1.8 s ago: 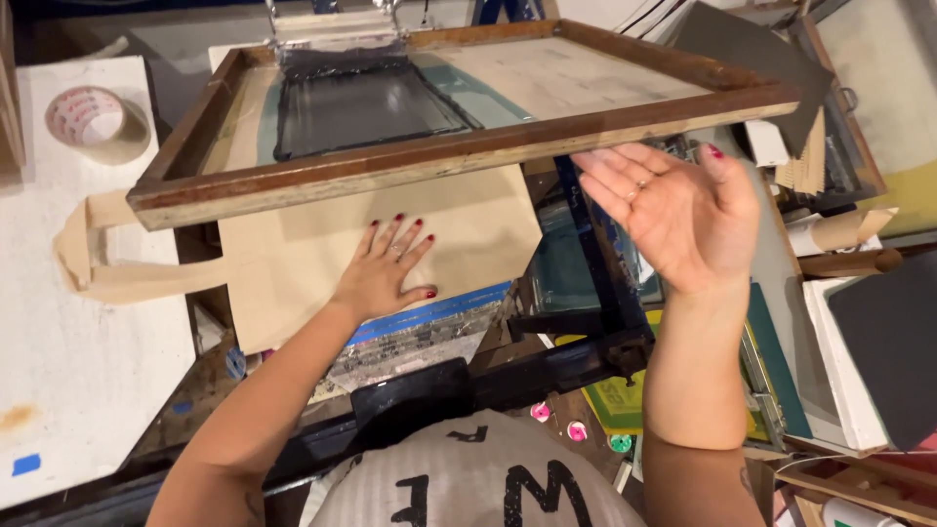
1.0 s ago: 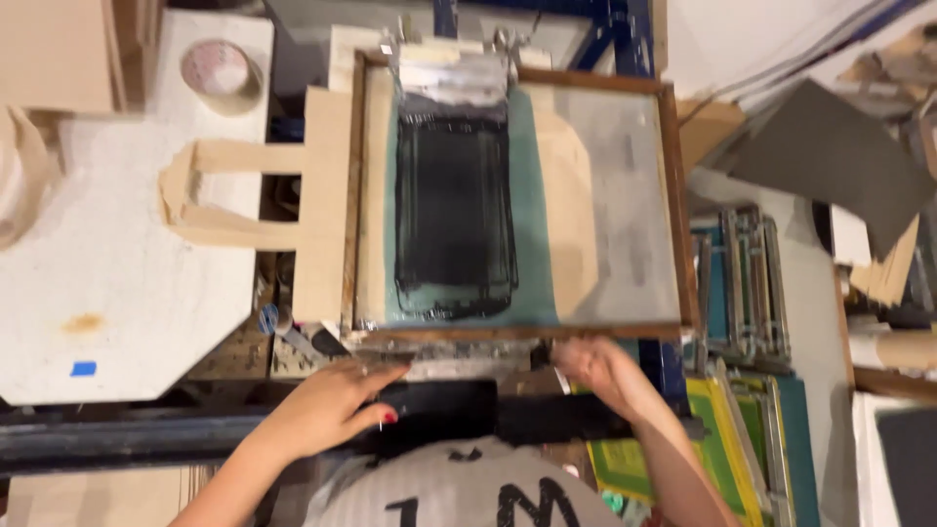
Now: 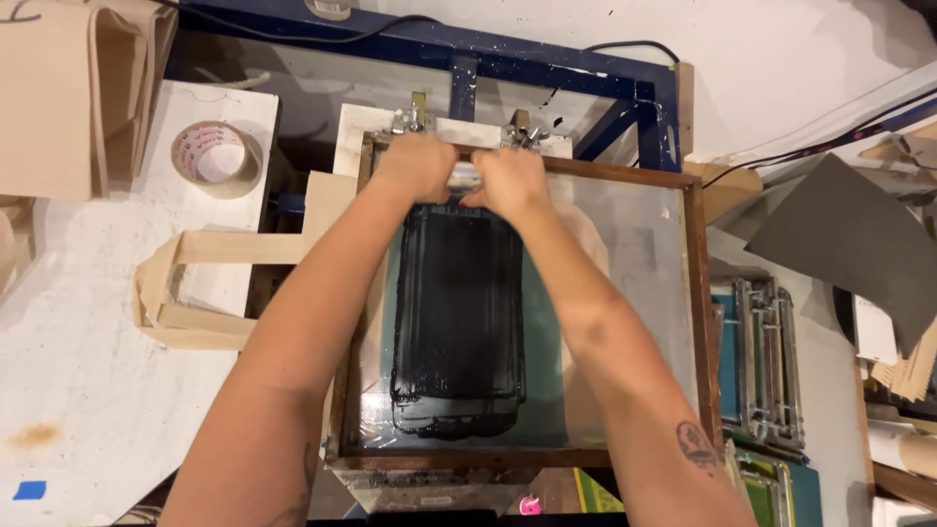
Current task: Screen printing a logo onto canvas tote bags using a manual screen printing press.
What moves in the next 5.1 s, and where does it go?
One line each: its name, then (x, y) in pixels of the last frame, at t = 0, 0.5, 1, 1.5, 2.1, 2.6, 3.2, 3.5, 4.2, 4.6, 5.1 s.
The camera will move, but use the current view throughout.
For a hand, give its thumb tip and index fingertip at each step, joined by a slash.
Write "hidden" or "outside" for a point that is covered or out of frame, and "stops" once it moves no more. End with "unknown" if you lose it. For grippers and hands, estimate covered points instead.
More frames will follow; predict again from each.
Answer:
wooden screen printing frame: (520, 305) (520, 305) (520, 305) (520, 305) (527, 294) (526, 285) (533, 286) (548, 292) (570, 228) (652, 180) (653, 157)
metal squeegee: (464, 176) (467, 229) (461, 420) (444, 347) (449, 215) (441, 274) (463, 224) (470, 167) stops
beige canvas tote bag: (432, 300) (432, 300) (432, 300) (432, 300) (432, 300) (432, 300) (432, 300) (432, 300) (432, 300) (458, 308) (459, 310)
left hand: (446, 199)/(440, 174) (451, 241)/(446, 223) (437, 397)/(430, 385) (403, 406)/(365, 371) (352, 444)/(336, 459) (342, 456)/(343, 434) (351, 455)/(342, 428) (358, 452)/(347, 425) (214, 431)/(272, 418) (309, 355)/(279, 362) (322, 325)/(313, 338)
right hand: (466, 205)/(482, 176) (463, 242)/(493, 220) (458, 398)/(486, 378) (468, 349)/(494, 309) (466, 224)/(483, 201) (453, 287)/(482, 267) (471, 241)/(512, 224) (469, 175)/(474, 147) (688, 472)/(690, 379) (785, 433)/(779, 359) (799, 439)/(795, 348)

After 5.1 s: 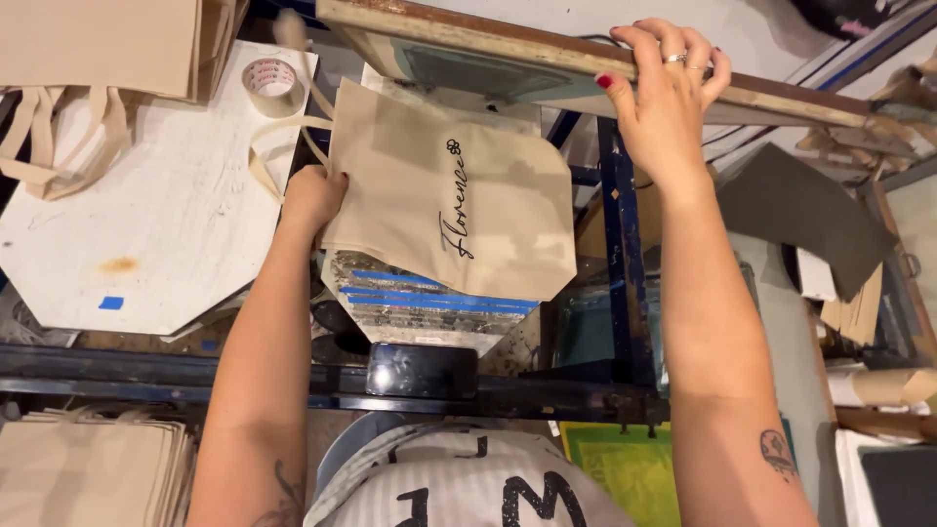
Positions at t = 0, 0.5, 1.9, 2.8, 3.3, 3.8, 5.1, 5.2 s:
wooden screen printing frame: (586, 66) (543, 122) (526, 187) stops
beige canvas tote bag: (447, 198) (173, 300) (178, 292) outside (61, 63) (148, 104) (91, 86) (91, 86)
left hand: (341, 174)/(333, 194) (10, 422)/(45, 402) (14, 264)/(29, 263) outside outside outside/(21, 1) outside outside
right hand: (613, 68)/(615, 36) (573, 161)/(573, 141) (255, 341)/(267, 304) outside outside (210, 17)/(232, 6) (171, 42)/(191, 41) (139, 64)/(157, 59)

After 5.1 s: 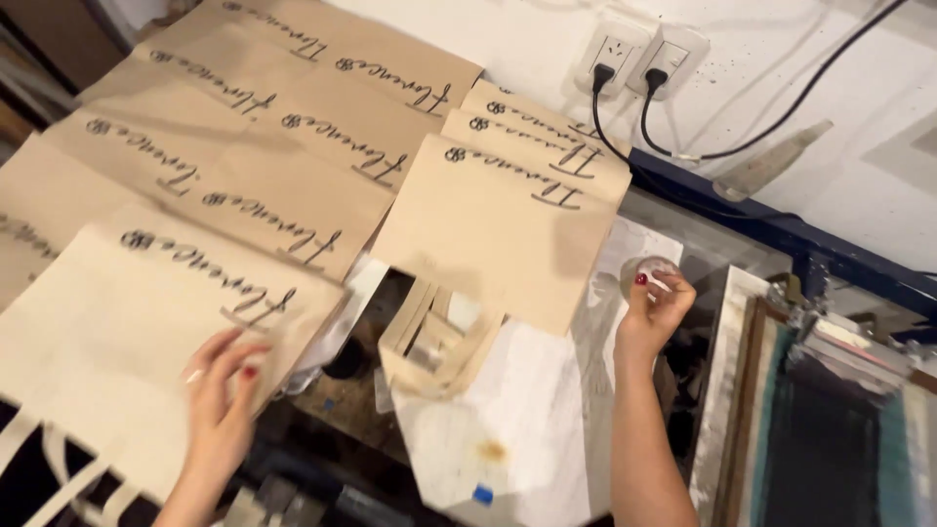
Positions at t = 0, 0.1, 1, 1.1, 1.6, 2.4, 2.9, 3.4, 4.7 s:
left hand: (250, 367)/(264, 347) (162, 460)/(186, 437) outside outside outside outside outside outside outside
right hand: (643, 276)/(663, 280) (627, 306)/(647, 307) outside outside outside outside outside outside outside

